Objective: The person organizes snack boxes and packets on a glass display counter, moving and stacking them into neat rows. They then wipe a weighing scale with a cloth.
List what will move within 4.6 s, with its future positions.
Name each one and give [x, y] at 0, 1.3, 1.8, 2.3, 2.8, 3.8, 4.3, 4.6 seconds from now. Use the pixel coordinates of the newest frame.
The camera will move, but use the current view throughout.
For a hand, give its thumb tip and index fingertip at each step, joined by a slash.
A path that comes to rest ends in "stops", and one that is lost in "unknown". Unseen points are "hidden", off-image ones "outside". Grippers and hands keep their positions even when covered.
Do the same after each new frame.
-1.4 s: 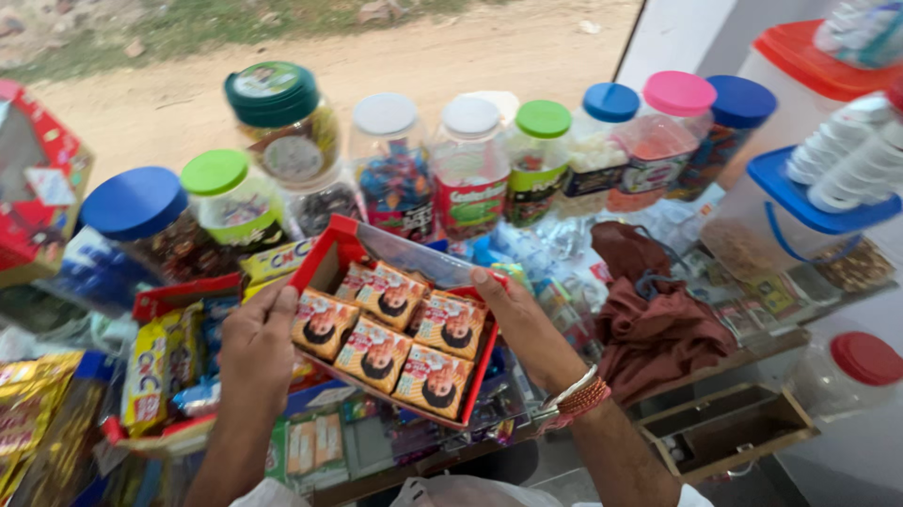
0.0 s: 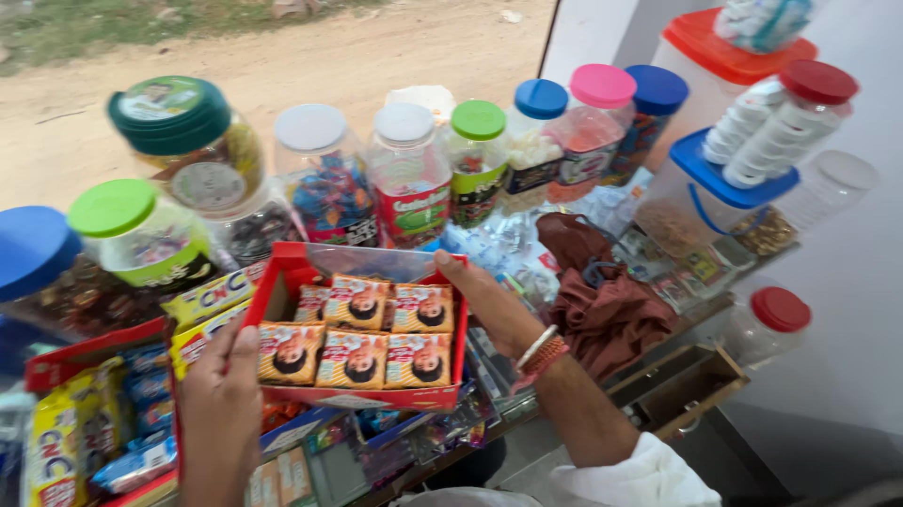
red box of orange biscuit packs: [360, 331] [385, 296] stops
round jar with dark green lid: [190, 145] [206, 135] [211, 134] stops
left hand: [247, 328]/[253, 313] [166, 380]/[169, 350] [126, 385]/[139, 349] [130, 382]/[142, 347] [157, 377]/[167, 335] [192, 411]/[157, 364] outside outside
right hand: [442, 252]/[422, 278] [146, 150]/[195, 56] [162, 150]/[189, 51] [102, 210]/[115, 103] [186, 404]/[135, 339] [239, 426]/[181, 377] outside outside

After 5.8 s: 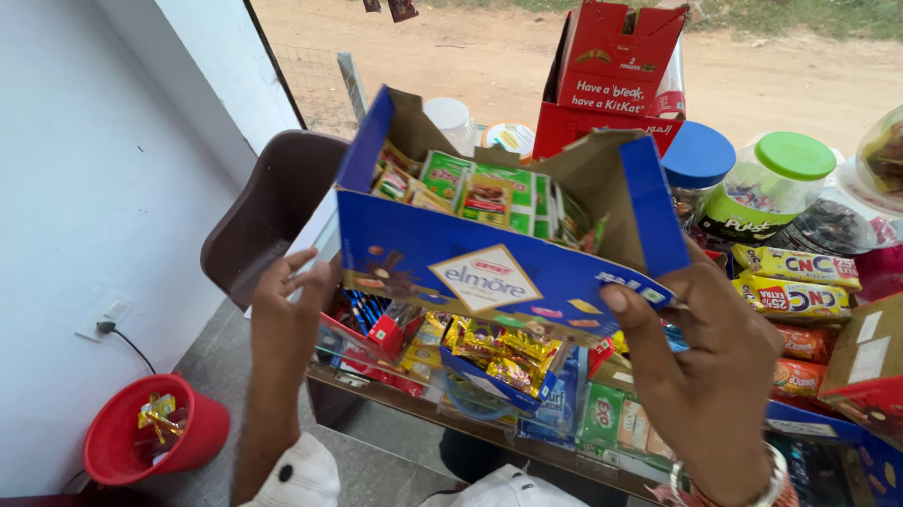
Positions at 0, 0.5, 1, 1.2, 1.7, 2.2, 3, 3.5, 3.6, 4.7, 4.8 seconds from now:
blue Elmore box of green sachets: [501, 225] [619, 293] [746, 304] [734, 308] [619, 311] [610, 317] [777, 317] [737, 294] [736, 291] [706, 319] [706, 319]
red box of red and blue sachets: [364, 321] [380, 271] [375, 263] [368, 262] [351, 248] [344, 250] [348, 238] [462, 285] [483, 294] [890, 182] [870, 171]
left hand: [322, 264]/[312, 248] [422, 313]/[400, 290] [405, 301]/[394, 297] [391, 298]/[383, 292] [314, 279]/[310, 238] [317, 267]/[322, 259] [297, 259]/[294, 236] [373, 288]/[381, 235] [397, 290]/[406, 234] [596, 133]/[577, 58] [584, 139]/[569, 72]
right hand: [614, 287]/[640, 300] [730, 362]/[750, 356] [850, 411]/[864, 431] [837, 406]/[848, 428] [732, 384]/[738, 392] [712, 387]/[725, 401] [886, 407]/outside [811, 376]/[836, 378] [805, 374]/[829, 371] outside outside

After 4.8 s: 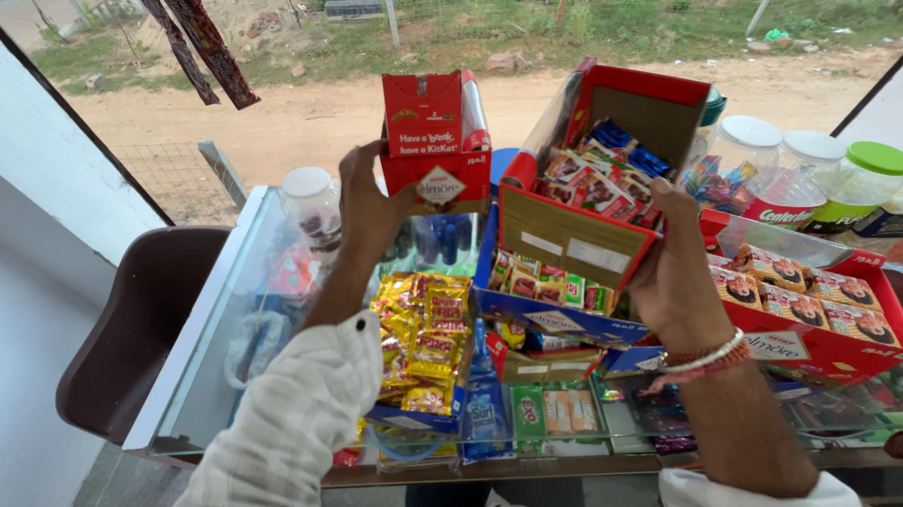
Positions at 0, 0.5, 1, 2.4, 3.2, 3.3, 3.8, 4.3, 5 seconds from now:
red box of red and blue sachets: [604, 172] [574, 207] [574, 227] [574, 227] [574, 227] [574, 227] [574, 227] [565, 229] [622, 199]
red KitKat box of sachets: [436, 141] [434, 135] [341, 151] [263, 351] [280, 351] stops
left hand: [413, 185]/[379, 134] [414, 168]/[389, 155] [322, 210]/[286, 197] [208, 418]/[188, 413] [157, 403]/[157, 382] [143, 402]/[134, 383] [425, 346]/[407, 304] [519, 246]/[497, 252] [543, 209]/[537, 204]
right hand: [664, 185]/[625, 173] [636, 212]/[620, 206] [617, 217]/[669, 174] [322, 445]/[309, 415] [371, 381]/[356, 353] [377, 391]/[365, 377] [594, 348]/[624, 331] [620, 297]/[643, 271] [671, 276]/[688, 223]

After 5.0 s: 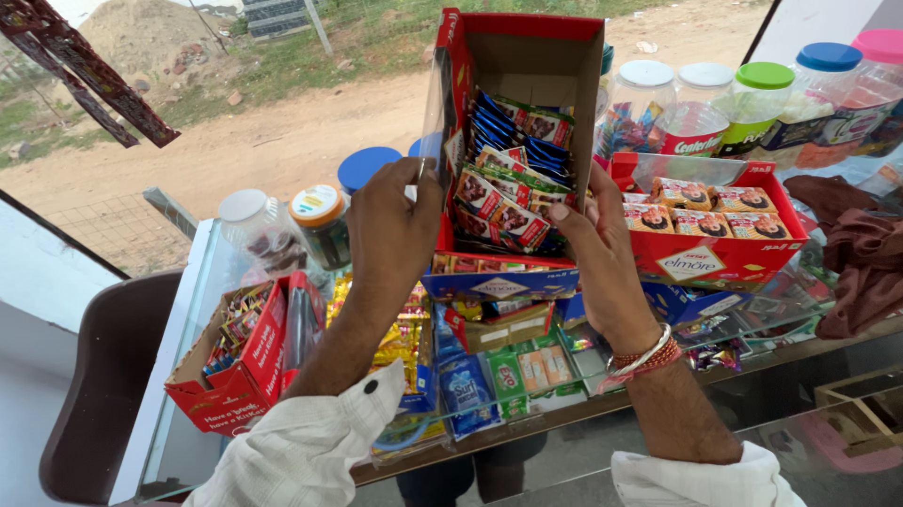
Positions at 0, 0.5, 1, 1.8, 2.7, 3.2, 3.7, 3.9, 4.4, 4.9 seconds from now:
blue Elmore box of green sachets: [501, 275] [501, 275] [501, 275] [483, 222] [445, 225] [489, 200] [361, 231] [278, 235] [127, 258] [123, 262]
red box of red and blue sachets: [515, 148] [622, 142] [725, 162] [717, 158] stops
blue box of yellow sachets: [388, 338] [388, 338] [388, 338] [388, 338] [388, 338] [388, 338] [388, 338] [388, 338] [375, 354] [370, 340]
left hand: [433, 169]/[432, 167] [529, 205]/[507, 161] [519, 248]/[496, 214] [443, 265]/[457, 251] [319, 300]/[275, 248] [379, 336]/[352, 302] [352, 331]/[316, 283] [247, 330]/[238, 284] [47, 353]/[100, 307] [30, 362]/[88, 314]
right hand: [560, 209]/[573, 158] [725, 180]/[698, 175] [823, 153]/[792, 163] [862, 184]/[871, 183] [532, 243]/[502, 233] [545, 242]/[512, 238] [394, 327]/[426, 270] [415, 340]/[443, 291] [401, 416]/[424, 371] [421, 375]/[428, 343]

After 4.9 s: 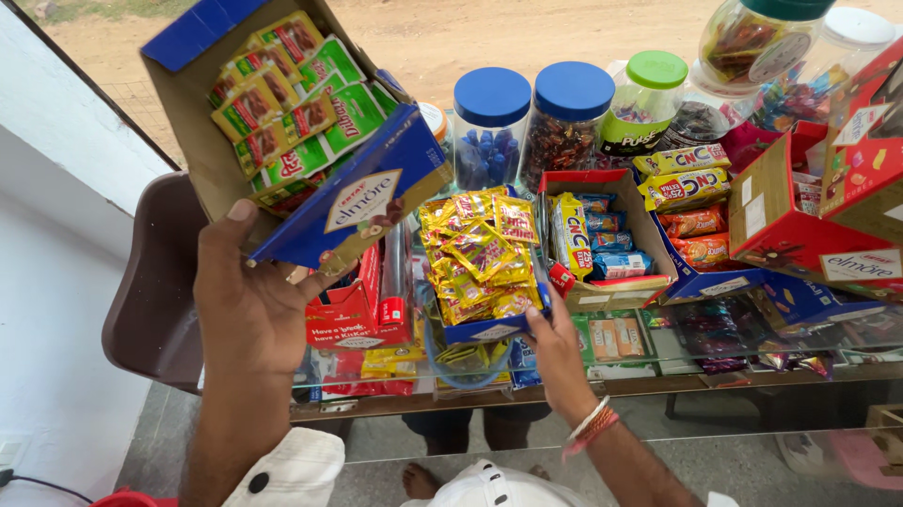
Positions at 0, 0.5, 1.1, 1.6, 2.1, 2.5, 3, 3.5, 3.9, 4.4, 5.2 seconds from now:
blue Elmore box of green sachets: [299, 130] [299, 141] [472, 177] [565, 167] [606, 141] [645, 144] [754, 142] [695, 200] [742, 188] outside outside
red KitKat box of sachets: [356, 303] [356, 303] [356, 303] [356, 303] [373, 264] [378, 264] [378, 264] [378, 264] [378, 264] hidden hidden
left hand: [240, 213]/[273, 177] [235, 218]/[276, 185] [411, 237]/[401, 195] [372, 165]/[395, 140] [326, 226]/[355, 224] [311, 213]/[310, 205] [494, 170]/[468, 143] [589, 201]/[615, 203] [627, 201]/[617, 166] outside/[902, 167] outside
right hand: [533, 308]/[536, 278] [532, 304]/[527, 285] [621, 220]/[561, 206] [665, 193]/[616, 179] [714, 183]/[666, 176] [770, 182]/[690, 158] outside/[828, 179] [849, 251]/[756, 199] outside/[823, 190] outside outside

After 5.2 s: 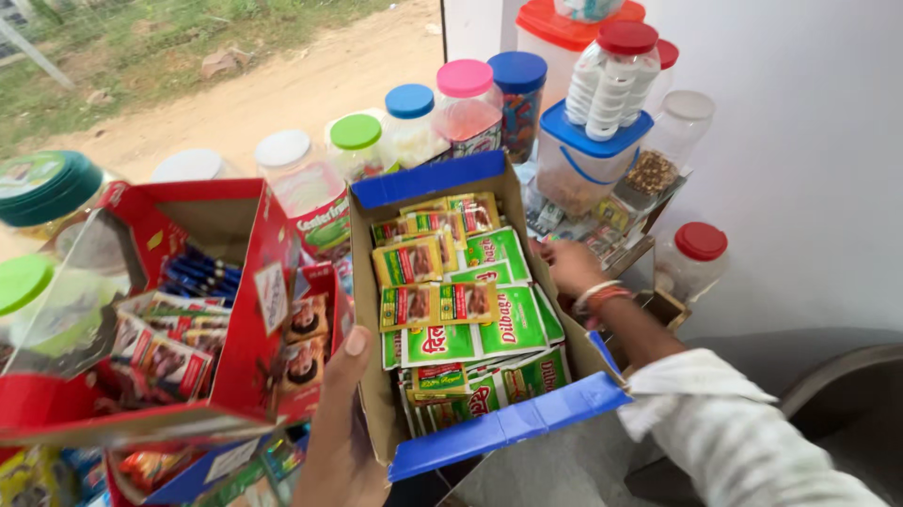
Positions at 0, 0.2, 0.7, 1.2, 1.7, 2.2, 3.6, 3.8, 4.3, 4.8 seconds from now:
blue Elmore box of green sachets: [466, 313] [483, 285] [499, 235] [517, 221] [510, 208] [479, 207] [12, 402] [201, 303] [395, 287] [263, 412]
red box of red and blue sachets: [162, 310] [162, 310] [162, 310] [162, 310] [162, 310] [162, 310] [311, 171] [431, 101] [308, 140] outside
reddish-brown cloth: [585, 255] [607, 251] [766, 28] [668, 63] [694, 43] [694, 43] hidden hidden hidden hidden
left hand: [356, 331]/[406, 299] [390, 298]/[428, 272] [424, 259]/[447, 239] [474, 245]/[462, 225] [465, 242]/[455, 229] [430, 228]/[428, 205] outside [46, 448]/[56, 341] [253, 291]/[268, 245] outside/[18, 413]
right hand: [538, 282]/[543, 267] [618, 230]/[623, 210] outside outside/[638, 9] [578, 132]/[551, 116] [542, 171]/[489, 179] [422, 207]/[413, 155] [529, 136]/[520, 87] [503, 96]/[472, 30] [331, 72]/outside

